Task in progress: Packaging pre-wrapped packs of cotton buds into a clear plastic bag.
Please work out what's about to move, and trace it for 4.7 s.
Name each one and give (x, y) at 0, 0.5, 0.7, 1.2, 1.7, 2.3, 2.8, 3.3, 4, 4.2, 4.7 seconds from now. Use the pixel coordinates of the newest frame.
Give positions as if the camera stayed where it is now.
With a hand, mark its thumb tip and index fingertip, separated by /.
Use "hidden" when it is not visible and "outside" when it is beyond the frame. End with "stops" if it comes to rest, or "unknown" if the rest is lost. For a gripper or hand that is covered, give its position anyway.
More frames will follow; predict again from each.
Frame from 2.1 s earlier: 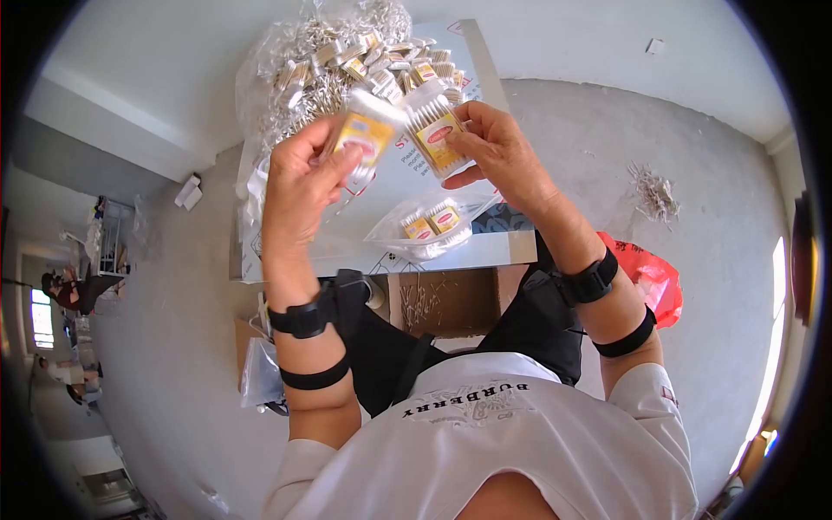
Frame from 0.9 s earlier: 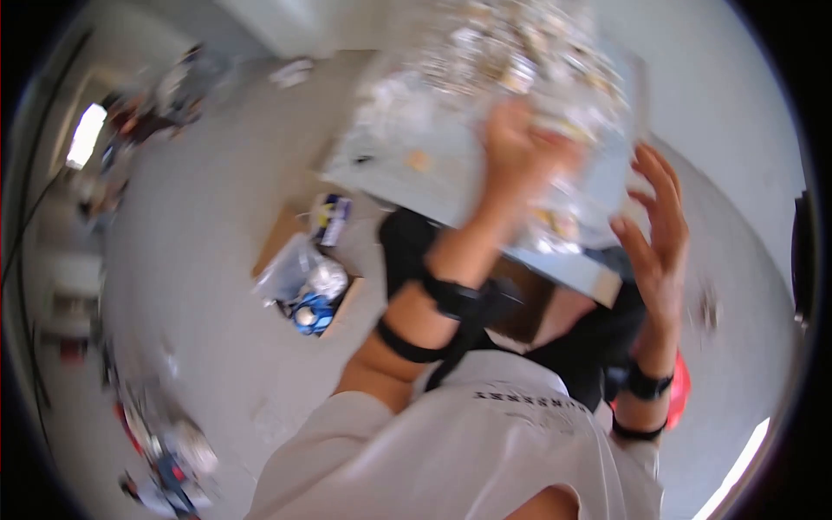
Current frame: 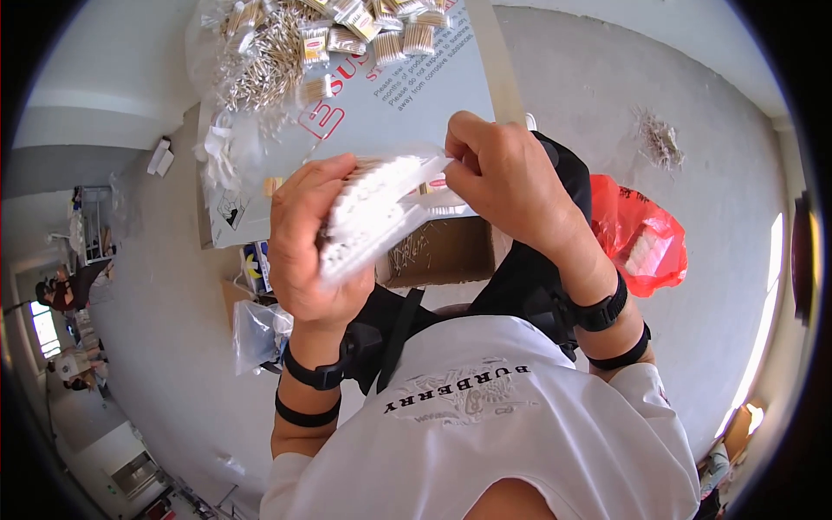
clear plastic zip bag: (435, 195) (401, 179) (425, 200) (426, 188) (423, 209) (446, 190) (435, 192) (431, 188) (427, 206) (423, 188) (441, 172)
yellow-label cotton bud pack: (368, 240) (421, 238) (400, 203) (418, 199) (424, 206) (418, 196) (410, 195) hidden hidden hidden hidden
yellow-label cotton bud pack: (377, 192) (430, 206) (405, 190) (425, 177) (424, 187) (451, 188) (437, 189) hidden hidden hidden hidden
left hand: (375, 214)/(338, 178) (431, 229)/(403, 184) (413, 216)/(389, 182) (429, 198)/(408, 180) (427, 188)/(417, 188) (400, 183)/(391, 190) (392, 184)/(377, 180) (381, 191)/(377, 182) (370, 208)/(374, 191) (367, 215)/(378, 202) (375, 187)/(376, 177)
right hand: (457, 160)/(463, 154) (471, 179)/(479, 171) (458, 193)/(473, 186) (450, 237)/(455, 153) (440, 220)/(437, 158) (459, 208)/(454, 154) (481, 209)/(448, 140) (416, 209)/(406, 199) (404, 217)/(398, 185) (399, 214)/(397, 189) (376, 192)/(375, 184)

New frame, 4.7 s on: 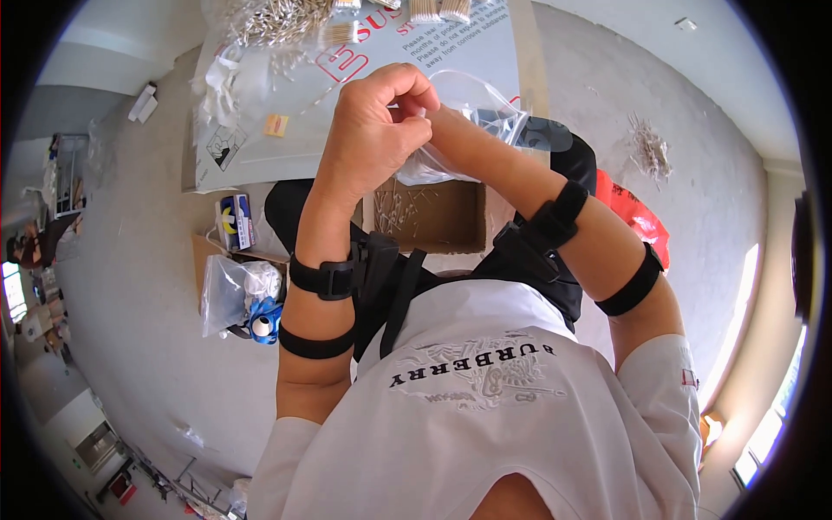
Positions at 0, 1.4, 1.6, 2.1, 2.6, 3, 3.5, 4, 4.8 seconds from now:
clear plastic zip bag: (468, 130) (434, 144) (464, 142) (426, 159) (448, 139) (451, 147) (433, 156) (447, 160) (454, 161)
yellow-label cotton bud pack: hidden (408, 149) (419, 147) (421, 144) (424, 142) (427, 139) hidden hidden (423, 139)
yellow-label cotton bud pack: hidden (449, 136) (459, 136) (462, 136) (464, 136) (473, 142) hidden hidden (462, 137)
left hand: (421, 123)/(428, 111) (395, 163)/(385, 100) (418, 136)/(464, 113) (477, 156)/(489, 144) (459, 168)/(455, 157) (417, 177)/(421, 169) (425, 208)/(427, 201) (427, 188)/(427, 181) (336, 53)/(339, 34)
right hand: (397, 139)/(394, 133) (468, 125)/(467, 107) (526, 111)/(547, 102) (463, 112)/(474, 113) (499, 110)/(503, 112) (542, 111)/(548, 98) (437, 173)/(440, 172) (415, 179)/(415, 179) (494, 100)/(492, 103)

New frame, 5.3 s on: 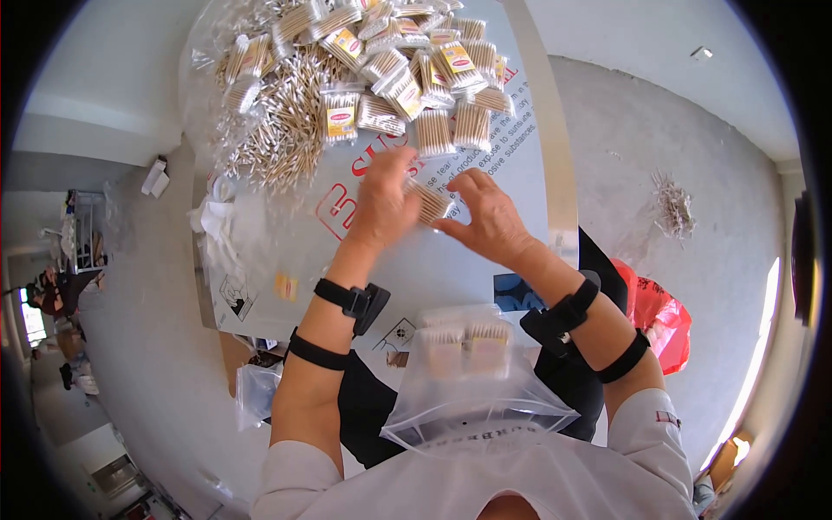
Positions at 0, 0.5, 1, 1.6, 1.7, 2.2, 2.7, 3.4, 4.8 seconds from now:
clear plastic zip bag: (471, 380) (471, 380) (471, 380) (499, 378) (487, 380) (457, 349) (456, 349) (448, 353) (475, 354)
yellow-label cotton bud pack: (430, 204) (449, 179) (485, 176) (487, 460) (481, 405) (473, 356) (485, 363) (487, 357) hidden
yellow-label cotton bud pack: (402, 94) (375, 107) (392, 186) (495, 458) (484, 409) (461, 358) (437, 348) (442, 356) (449, 352)
left hand: (411, 185)/(410, 153) (379, 99)/(370, 99) (401, 188)/(402, 161) (478, 452)/(492, 456) (464, 417)/(474, 410) (485, 348)/(481, 340) (433, 327)/(418, 340) (386, 346)/(370, 336) (427, 356)/(412, 359)
right hand: (442, 224)/(454, 189) (454, 197)/(451, 187) (479, 208)/(464, 182) (542, 356)/(555, 340) (535, 362)/(545, 355) (521, 393)/(501, 332) (494, 361)/(485, 313) (509, 365)/(509, 324) (474, 351)/(467, 340)

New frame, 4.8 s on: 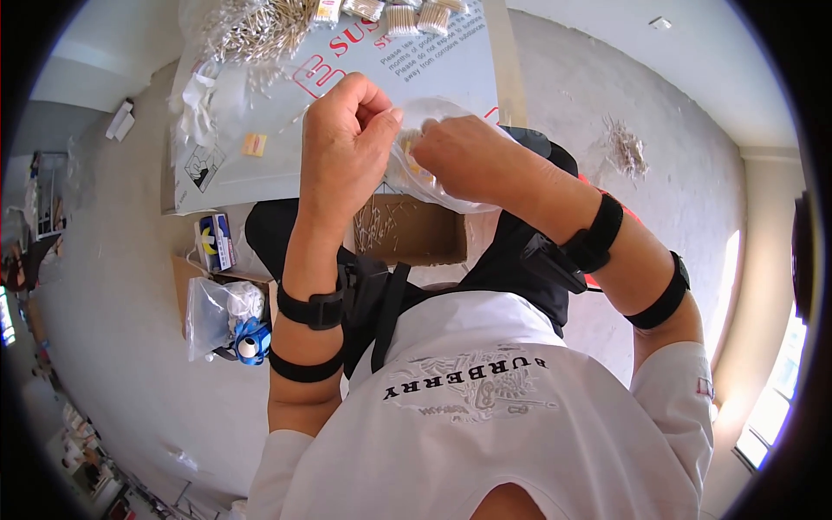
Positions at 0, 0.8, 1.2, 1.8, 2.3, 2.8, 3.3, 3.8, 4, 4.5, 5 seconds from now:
clear plastic zip bag: (439, 153) (440, 152) (465, 171) (445, 137) (455, 176) (455, 176) (455, 176) (455, 176) (472, 167) (440, 194) (428, 185)
yellow-label cotton bud pack: (413, 156) hidden hidden hidden (422, 177) (422, 177) (422, 177) (422, 177) hidden hidden hidden
yellow-label cotton bud pack: (400, 21) (400, 21) (400, 21) (400, 21) (400, 21) (393, 26) outside (479, 119) (492, 183) (444, 179) (412, 175)
yellow-label cotton bud pack: (454, 1) (454, 1) (454, 1) (454, 1) (454, 1) (443, 22) (461, 2) (456, 66) (486, 149) (462, 177) (449, 180)
left hand: (397, 114)/(383, 118) (389, 101)/(384, 103) (441, 175)/(438, 145) (452, 210)/(440, 205) (391, 63)/(393, 36) (401, 52)/(394, 33) outside (469, 148)/(457, 107) (471, 201)/(474, 167) (454, 160)/(453, 170) (412, 155)/(394, 176)
right hand: (437, 169)/(430, 159) (424, 175)/(420, 165) (420, 163)/(419, 163) (398, 171)/(397, 167) (491, 25)/(487, 21) (454, 35)/(456, 32) (465, 6)/(456, 3) (527, 137)/(532, 111) (514, 136)/(527, 141) (503, 201)/(478, 140) (460, 205)/(457, 131)

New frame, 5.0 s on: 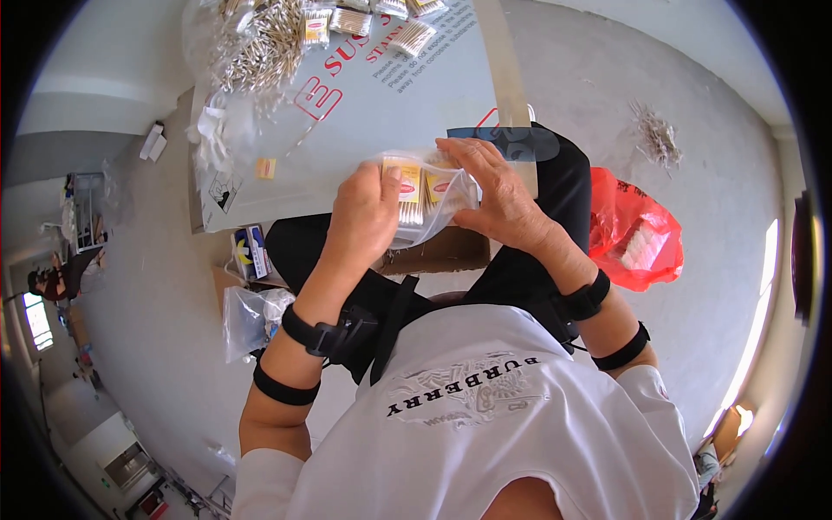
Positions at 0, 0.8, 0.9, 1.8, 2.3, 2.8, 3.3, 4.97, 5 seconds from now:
clear plastic zip bag: (424, 198) (409, 189) (421, 184) (449, 179) (452, 182) (438, 191) (440, 223) (452, 195) (453, 197)
yellow-label cotton bud pack: (413, 36) (413, 36) (413, 36) (413, 36) (413, 36) (413, 36) (413, 36) (424, 163) (422, 167)
yellow-label cotton bud pack: (316, 27) (316, 27) (316, 27) (316, 27) (316, 27) (316, 27) (316, 27) (419, 220) (418, 220)
left hand: (399, 171)/(387, 192) (368, 174)/(362, 172) (374, 175)/(370, 172) (383, 170)/(378, 167) (373, 165)/(370, 161) (364, 163)/(363, 158) (318, 58)/(295, 47) (424, 217)/(397, 209) (421, 219)/(393, 213)
right hand: (456, 216)/(441, 142) (420, 231)/(409, 188) (441, 214)/(424, 170) (406, 210)/(399, 178) (395, 208)/(383, 193) (429, 212)/(438, 207) (468, 62)/(458, 51) (495, 161)/(514, 162) (489, 161)/(509, 164)

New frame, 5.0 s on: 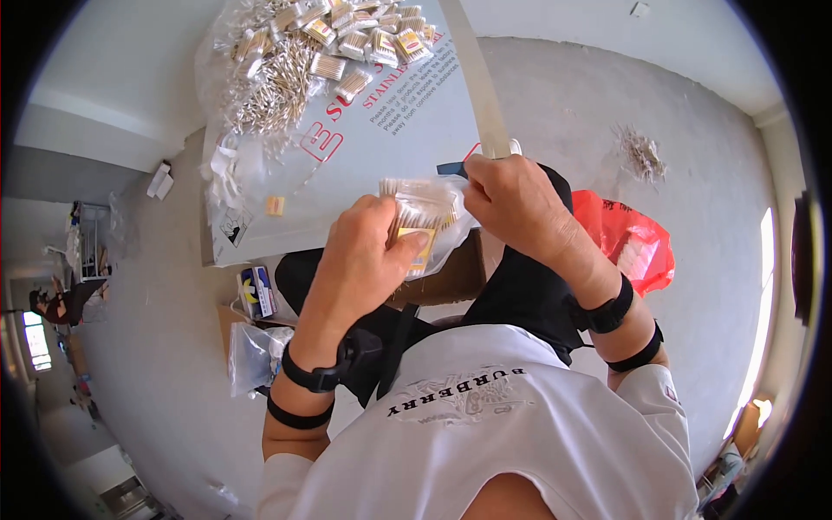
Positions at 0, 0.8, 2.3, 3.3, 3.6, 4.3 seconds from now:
clear plastic zip bag: (445, 224) (442, 212) (427, 217) (430, 217) (444, 201) (447, 193)
yellow-label cotton bud pack: (416, 198) (435, 195) hidden hidden hidden hidden
yellow-label cotton bud pack: (413, 237) (433, 219) (423, 212) (423, 211) (413, 219) hidden
left hand: (416, 239)/(392, 235) (442, 206)/(436, 210) (396, 210)/(387, 176) (421, 234)/(407, 190) (417, 234)/(411, 193) (389, 212)/(397, 190)
right hand: (472, 185)/(489, 186) (465, 178)/(475, 188) (428, 220)/(427, 172) (455, 205)/(442, 178) (430, 235)/(418, 211) (411, 229)/(414, 216)

